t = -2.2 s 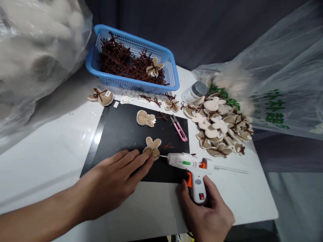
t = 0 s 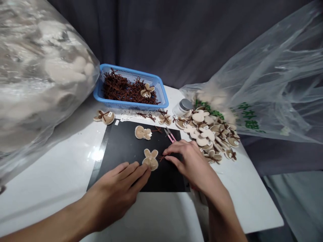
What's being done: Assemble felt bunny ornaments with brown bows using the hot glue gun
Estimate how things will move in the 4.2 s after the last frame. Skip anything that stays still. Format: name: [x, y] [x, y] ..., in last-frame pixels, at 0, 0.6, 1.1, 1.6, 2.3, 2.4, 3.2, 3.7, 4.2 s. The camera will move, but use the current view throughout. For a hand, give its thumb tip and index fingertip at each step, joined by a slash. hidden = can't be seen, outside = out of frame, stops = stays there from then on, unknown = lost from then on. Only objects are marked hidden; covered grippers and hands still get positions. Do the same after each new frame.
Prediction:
brown cord bow: [163, 157] [151, 160] [152, 160] stops
right hand: [167, 155]/[162, 156] [156, 155]/[153, 163] [158, 155]/[153, 165] [156, 157]/[154, 165] [155, 159]/[150, 163] [153, 159]/[150, 163] [154, 157]/[152, 164] [154, 158]/[151, 163] [157, 158]/[154, 166]

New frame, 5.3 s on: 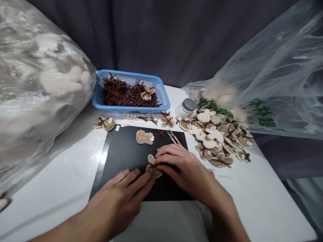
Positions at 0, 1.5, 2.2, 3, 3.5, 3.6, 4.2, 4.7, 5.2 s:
tan felt bunny: [154, 167] [154, 165] [154, 160] stops
small white label: hidden hidden hidden hidden [165, 179] [164, 182] [166, 179] [156, 193] [153, 199]
left hand: [136, 191]/[156, 175] [135, 198]/[151, 180] [133, 197]/[145, 182] [134, 188]/[150, 177] [134, 188]/[152, 176] [135, 186]/[152, 175] [140, 189]/[155, 174] [147, 192]/[148, 202] [148, 197]/[147, 209]
right hand: [159, 164]/[156, 168] [198, 139]/[198, 141] [144, 128]/[142, 127] [154, 129]/[152, 129] [166, 179]/[165, 175] [163, 185]/[163, 178] [169, 179]/[171, 181] [154, 196]/[154, 204] [149, 203]/[151, 210]

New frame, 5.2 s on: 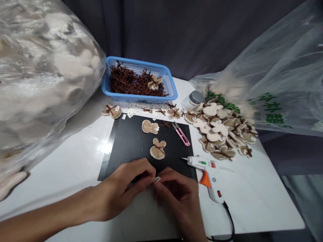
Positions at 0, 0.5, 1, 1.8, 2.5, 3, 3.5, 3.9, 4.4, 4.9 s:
tan felt bunny: [158, 149] [158, 149] [154, 146] [159, 153] [160, 156] [161, 156] [161, 156] [160, 154] [162, 158] [162, 159]
brown cord bow: [159, 149] [159, 149] [156, 145] [160, 151] [162, 155] [163, 155] [163, 155] [161, 153] [163, 157] [164, 158]
small white label: [157, 179] [160, 169] [168, 159] [171, 160] [169, 163] [169, 162] [169, 162] [170, 161] [170, 164] [171, 165]
left hand: [152, 177]/[151, 187] [151, 166]/[153, 169] [157, 151]/[159, 131] [162, 159]/[161, 139] [164, 164]/[166, 143] [165, 164]/[166, 143] [165, 165]/[165, 144] [164, 163]/[163, 142] [166, 167]/[164, 146] [167, 167]/[165, 147]
right hand: [153, 182]/[155, 188] [163, 166]/[161, 173] [172, 158]/[167, 167] [177, 159]/[174, 164] [174, 162]/[174, 169] [174, 161]/[175, 168] [172, 163]/[176, 170] [174, 164]/[176, 168] stops

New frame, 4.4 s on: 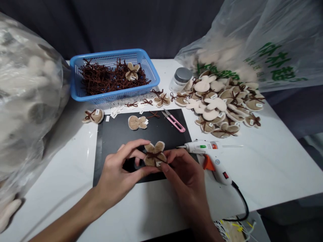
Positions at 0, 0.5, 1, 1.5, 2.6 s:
left hand: [156, 166]/[150, 144] [157, 167]/[151, 146] [159, 170]/[150, 152] [157, 167]/[148, 148] [156, 169]/[147, 152]
right hand: [161, 162]/[166, 164] [160, 163]/[167, 166] [160, 164]/[173, 177] [166, 166]/[169, 170] [160, 168]/[160, 158]

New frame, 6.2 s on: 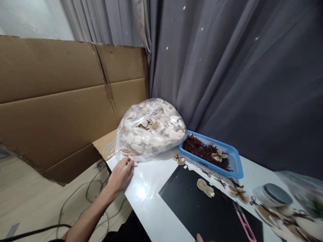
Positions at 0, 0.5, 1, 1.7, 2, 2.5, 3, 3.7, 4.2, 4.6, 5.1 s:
tan and cream felt bunny: hidden hidden hidden hidden hidden [185, 187] [183, 185] [188, 183] [187, 183] [182, 180] [177, 176]
tan and cream felt bunny: hidden hidden hidden hidden [214, 113] [210, 194] [208, 202] [201, 196] [203, 195] [188, 180] [189, 182]
tan and cream felt bunny: hidden hidden hidden hidden [187, 138] [207, 224] [207, 224] [211, 222] [204, 224] [199, 212] [201, 212]
large clear bag of felt bunnies: [151, 128] [151, 128] [146, 124] [149, 123] stops
left hand: [131, 166]/[134, 168] [139, 186]/[145, 174] [144, 184]/[147, 175] [148, 182]/[150, 176] [155, 184]/[158, 176] [192, 183]/[191, 184] [190, 188]/[193, 180] [190, 204]/[202, 197] [194, 209]/[211, 207] [187, 190]/[198, 191] [196, 212]/[201, 212]

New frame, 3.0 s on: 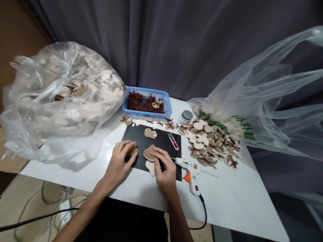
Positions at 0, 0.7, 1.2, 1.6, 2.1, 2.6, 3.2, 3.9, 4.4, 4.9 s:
tan and cream felt bunny: [131, 151] [135, 147] [133, 147] [129, 147] [123, 148] stops
tan and cream felt bunny: [150, 153] [146, 150] [147, 149] [133, 144] stops
tan and cream felt bunny: [151, 167] [154, 164] [151, 168] [146, 163] [147, 163] [147, 161] [148, 162] [149, 162] [146, 163] [144, 162]
left hand: [135, 151]/[137, 143] [138, 164]/[146, 152] [141, 165]/[152, 156] [133, 155]/[141, 150] [143, 167]/[146, 164] [142, 165]/[145, 162] [142, 164]/[145, 161] [144, 165]/[146, 158] [144, 165]/[147, 160] [143, 163]/[143, 158]
right hand: [157, 158]/[149, 153] [153, 167]/[149, 159] [149, 168]/[149, 171] [150, 165]/[147, 159] [149, 167]/[146, 161] [147, 167]/[143, 162] [148, 167]/[147, 161] [148, 166]/[149, 157] [150, 165]/[144, 158] [149, 166]/[140, 157]

